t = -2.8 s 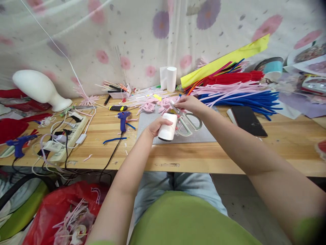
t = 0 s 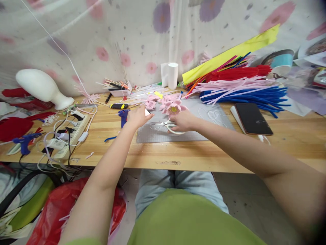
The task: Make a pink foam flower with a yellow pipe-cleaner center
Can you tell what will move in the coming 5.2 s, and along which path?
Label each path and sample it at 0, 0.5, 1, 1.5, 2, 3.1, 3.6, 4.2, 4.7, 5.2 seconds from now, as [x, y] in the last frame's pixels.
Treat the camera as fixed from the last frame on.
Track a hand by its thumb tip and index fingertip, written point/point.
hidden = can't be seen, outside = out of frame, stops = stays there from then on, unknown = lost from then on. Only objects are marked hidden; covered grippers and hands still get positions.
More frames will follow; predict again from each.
white thread spool: [145, 115] [141, 118] [149, 118] [149, 119] [152, 118] [159, 120] [158, 110] [161, 112] [148, 95] [148, 81]
white-handled scissors: [170, 125] [181, 114] [195, 105] stops
pink flower with stem: [174, 108] [174, 108] [174, 108] [172, 108] [193, 53] [186, 69] [159, 85] [154, 80] [132, 54] [140, 49]
left hand: [153, 114]/[145, 109] [149, 109]/[141, 107] [156, 115]/[144, 110] [157, 118]/[147, 114] [159, 118]/[150, 112] [166, 124]/[160, 113] [166, 108]/[158, 100] [167, 111]/[160, 103] [152, 90]/[144, 83] [151, 79]/[146, 72]
right hand: [168, 131]/[174, 124] [180, 118]/[185, 114] [197, 107]/[198, 103] [177, 107]/[175, 105] [185, 70]/[183, 74] [173, 83]/[176, 88] [158, 97]/[159, 99] [160, 94]/[160, 94] [176, 107]/[175, 107] [174, 112]/[174, 115]

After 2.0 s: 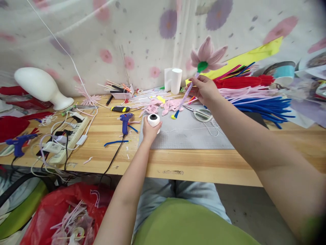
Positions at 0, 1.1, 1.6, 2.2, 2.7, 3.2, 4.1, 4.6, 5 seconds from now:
white thread spool: [154, 123] [162, 126] [162, 116] [164, 117] [151, 99] [151, 85] hidden hidden [165, 94]
pink flower with stem: [205, 63] [211, 79] [176, 91] [167, 80] [144, 55] [148, 50] hidden hidden [170, 99]
left hand: [162, 123]/[153, 117] [169, 131]/[163, 119] [170, 115]/[162, 105] [170, 116]/[163, 108] [156, 95]/[147, 88] [154, 83]/[149, 76] unknown
right hand: [191, 77]/[189, 81] [178, 90]/[181, 95] [163, 103]/[163, 104] [165, 100]/[164, 100] [180, 113]/[179, 113] [177, 118]/[176, 120] [178, 120]/[177, 121] [178, 119]/[177, 121] [179, 118]/[178, 118]

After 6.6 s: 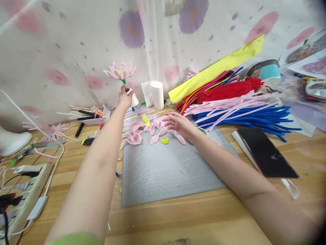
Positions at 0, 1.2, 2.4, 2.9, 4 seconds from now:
white thread spool: [131, 98] [136, 104] [145, 102] [141, 103] [123, 107]
pink flower with stem: [121, 74] [134, 77] [143, 75] [132, 76] [100, 84]
left hand: [133, 93]/[128, 87] [141, 104]/[128, 97] [151, 102]/[141, 100] [147, 102]/[137, 101] [130, 104]/[122, 100]
right hand: [168, 115]/[166, 115] [171, 125]/[171, 125] [171, 131]/[170, 131] stops

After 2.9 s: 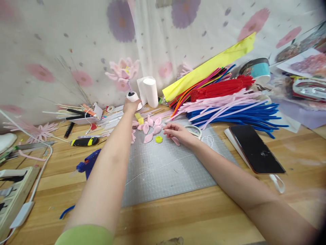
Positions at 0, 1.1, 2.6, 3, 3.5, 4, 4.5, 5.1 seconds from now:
white thread spool: [134, 101] [115, 106] [115, 109] stops
pink flower with stem: [124, 73] [89, 82] [87, 87] stops
yellow fringed strip: [140, 118] [140, 118] [140, 118] [140, 118] [139, 119] [145, 126] [135, 149] [131, 155]
length of white thread: [208, 142] [208, 142] [208, 142] [208, 142] [208, 142] [208, 142] [208, 142] [172, 148]
left hand: [140, 100]/[131, 99] [123, 103]/[114, 98] unknown
right hand: [164, 131]/[165, 130] [163, 133]/[163, 132] [155, 166]/[155, 163] [144, 122]/[144, 119] [142, 118]/[141, 114] [146, 124]/[148, 124] [173, 133]/[171, 128] [175, 140]/[173, 136]

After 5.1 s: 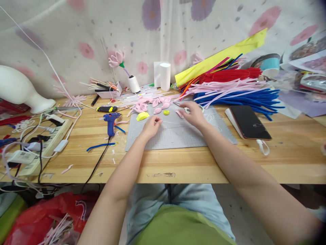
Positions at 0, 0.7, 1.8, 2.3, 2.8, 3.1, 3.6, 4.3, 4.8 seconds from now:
length of white thread: [176, 125] [171, 121] [163, 102] [166, 113] [152, 127] [153, 129] [160, 117] [168, 121] [161, 125]
left hand: [162, 121]/[161, 122] [120, 113]/[122, 112] [128, 112]/[128, 119] [145, 118]/[144, 122] [153, 122]/[153, 127] [158, 127]/[161, 132] [153, 121]/[153, 124] [157, 124]/[159, 125] [159, 123]/[162, 127]
right hand: [179, 111]/[178, 109] [175, 108]/[174, 112] [191, 82]/[194, 83] [183, 104]/[184, 96] [150, 119]/[152, 122] [150, 123]/[154, 130] [164, 106]/[176, 113] [175, 109]/[177, 105] [159, 124]/[164, 126]

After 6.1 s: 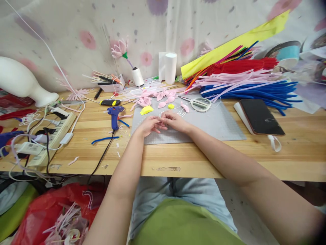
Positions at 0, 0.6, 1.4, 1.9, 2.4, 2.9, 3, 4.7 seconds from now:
length of white thread: [164, 121] [164, 120] [165, 120] [161, 119] [159, 117] [158, 119] [159, 119] [174, 106]
left hand: [164, 120]/[164, 121] [161, 115]/[164, 123] [163, 118]/[164, 122] [158, 116]/[159, 120] [151, 113]/[153, 117] [156, 115]/[156, 121] [156, 112]/[157, 118] [131, 102]/[133, 106]
right hand: [160, 118]/[164, 123] [162, 119]/[166, 122] [161, 119]/[166, 124] [163, 118]/[164, 119] [165, 118]/[165, 115] [159, 118]/[160, 120] [161, 116]/[163, 119] [229, 83]/[214, 95]

